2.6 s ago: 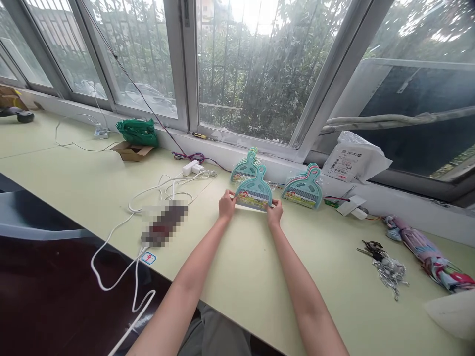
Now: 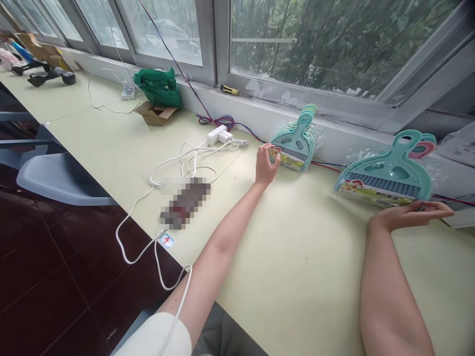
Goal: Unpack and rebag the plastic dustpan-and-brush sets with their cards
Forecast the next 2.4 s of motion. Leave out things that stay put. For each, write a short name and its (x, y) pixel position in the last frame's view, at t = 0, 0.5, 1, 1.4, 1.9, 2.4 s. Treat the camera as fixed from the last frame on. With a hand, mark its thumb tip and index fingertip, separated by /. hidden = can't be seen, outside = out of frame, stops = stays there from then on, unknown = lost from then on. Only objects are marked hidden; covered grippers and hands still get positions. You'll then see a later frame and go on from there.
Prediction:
teal dustpan with blue-bristled brush: (343, 189) (310, 198) (316, 208) (321, 218) (309, 235) (364, 220)
yellow-green printed card: (336, 203) (308, 211) (318, 223) (324, 226) (316, 234) (363, 227)
clear plastic bag: (343, 188) (310, 198) (316, 208) (322, 215) (306, 227) (241, 163)
left hand: (279, 156)/(276, 146) (294, 189)/(289, 181) (291, 206)/(284, 185) (285, 190)/(290, 195) (290, 201)/(286, 191) (243, 170)/(244, 172)

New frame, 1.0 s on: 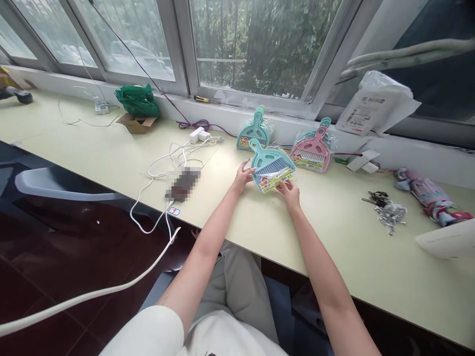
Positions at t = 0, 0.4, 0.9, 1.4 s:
teal dustpan with blue-bristled brush: (270, 167) (275, 174) (270, 184) (299, 169)
yellow-green printed card: (275, 179) (280, 180) (276, 186) (303, 176)
clear plastic bag: (270, 167) (275, 172) (267, 180) (220, 149)
left hand: (255, 169)/(251, 159) (251, 160)/(255, 165) (254, 166)/(252, 162) (222, 154)/(223, 156)
right hand: (279, 180)/(280, 181) (282, 181)/(290, 179) (280, 185)/(281, 182) (304, 179)/(309, 180)

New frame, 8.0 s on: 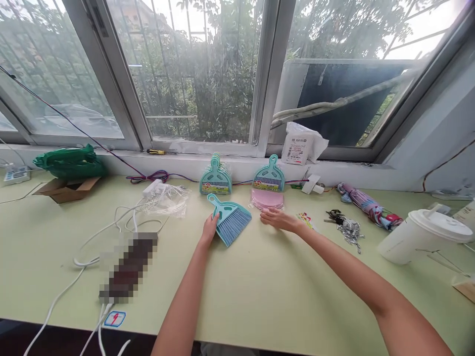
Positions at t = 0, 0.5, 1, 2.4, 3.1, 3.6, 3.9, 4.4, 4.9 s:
teal dustpan with blue-bristled brush: (230, 220) (228, 221) (233, 227) (243, 234) (252, 228) (247, 233) (248, 235) (237, 216) (228, 215)
bagged pink dustpan-and-brush set: (267, 200) (264, 180) (268, 182) stops
yellow-green printed card: (305, 220) (305, 220) (305, 220) (305, 220) (305, 220) (305, 220) (305, 220) (314, 229) (259, 230)
left hand: (219, 213)/(220, 216) (218, 214)/(220, 219) (224, 215)/(228, 219) (226, 227)/(227, 229) (234, 231)/(238, 227) (233, 231)/(238, 233) (231, 224)/(233, 211) (230, 219)/(228, 215) (218, 217)/(217, 212)
right hand: (269, 220)/(260, 221) (274, 165)/(281, 154) (233, 218)/(234, 215) (242, 226)/(245, 227) (246, 217)/(249, 218) (238, 228)/(239, 228) (241, 225)/(245, 224) (300, 224)/(300, 216) (264, 231)/(258, 224)

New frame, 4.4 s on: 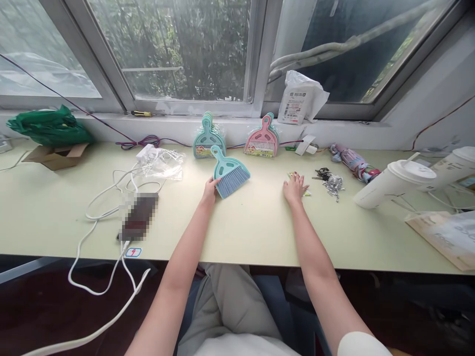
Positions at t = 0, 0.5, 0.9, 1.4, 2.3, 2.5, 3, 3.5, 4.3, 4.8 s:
teal dustpan with blue-bristled brush: (229, 174) (221, 174) (216, 173) (221, 176) (233, 177) (233, 177) (236, 176) (234, 177) (239, 177) (240, 180)
yellow-green printed card: (299, 182) (248, 184) (243, 197) (251, 188) (236, 185) (236, 185) (239, 182) (238, 183) (244, 181) (246, 184)
clear plastic bag: (161, 163) (161, 163) (161, 163) (161, 163) (161, 163) (161, 163) (161, 163) (161, 163) (154, 165) (188, 200)
left hand: (222, 177)/(221, 173) (212, 176)/(211, 171) (206, 176)/(208, 171) (213, 177)/(212, 174) (233, 185)/(224, 178) (230, 186)/(223, 178) (231, 186)/(228, 177) (231, 187)/(228, 177) (169, 180)/(172, 178) (161, 180)/(172, 180)
right hand: (287, 180)/(289, 173) (254, 187)/(249, 181) (241, 195)/(240, 194) (254, 180)/(255, 181) (235, 187)/(237, 178) (235, 187)/(240, 175) (246, 183)/(247, 180) (243, 184)/(246, 179) (245, 184)/(249, 181) (246, 187)/(250, 183)

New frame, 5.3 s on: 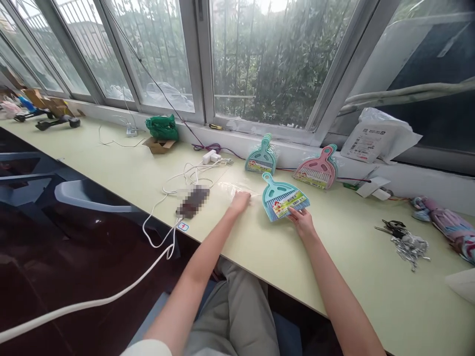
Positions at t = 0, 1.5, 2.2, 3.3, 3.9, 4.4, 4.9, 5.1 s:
teal dustpan with blue-bristled brush: (283, 198) (274, 199) (285, 192) (287, 188) (290, 186) (295, 184) (281, 187) (289, 185)
yellow-green printed card: (289, 204) (280, 203) (291, 198) (291, 197) (293, 196) (298, 193) (287, 196) (293, 194)
clear plastic bag: (237, 191) (262, 177) (276, 182) (279, 182) (282, 179) (290, 175) (281, 178) (290, 179)
left hand: (250, 203)/(253, 198) (254, 183)/(253, 182) (275, 195)/(276, 192) (280, 199)/(277, 190) (282, 199)/(281, 189) (271, 187)/(283, 184) (287, 188)/(307, 196) (278, 185)/(292, 187)
right hand: (288, 207)/(291, 204) (282, 207)/(284, 205) (290, 202)/(293, 202) (291, 200)/(293, 198) (294, 199)/(296, 196) (299, 198)/(301, 194) (290, 199)/(291, 194) (295, 198)/(297, 196)

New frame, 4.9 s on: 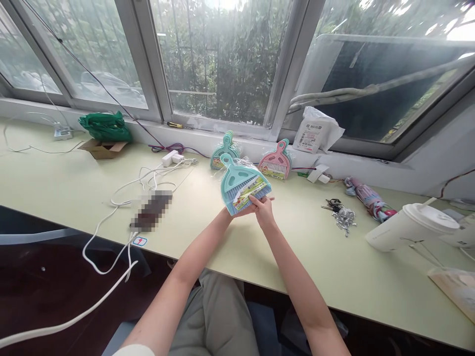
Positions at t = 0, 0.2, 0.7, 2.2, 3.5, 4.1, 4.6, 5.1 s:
teal dustpan with blue-bristled brush: (243, 185) (250, 182) (263, 184) (248, 185) (252, 184) (251, 188) (244, 184) (242, 189)
yellow-green printed card: (249, 193) (254, 190) (265, 191) (252, 192) (254, 191) (254, 195) (246, 190) (243, 194)
clear plastic bag: (241, 176) (249, 176) (260, 179) (247, 186) (250, 185) (249, 190) (243, 188) (241, 191)
left hand: (248, 185)/(266, 190) (240, 182)/(253, 183) (255, 195)/(252, 189) unknown
right hand: (251, 195)/(253, 190) (256, 194)/(259, 191) (265, 194)/(269, 193) (255, 195)/(256, 191) (253, 197)/(256, 193) (253, 198)/(256, 196) (256, 198)/(256, 196) (262, 198)/(259, 197)

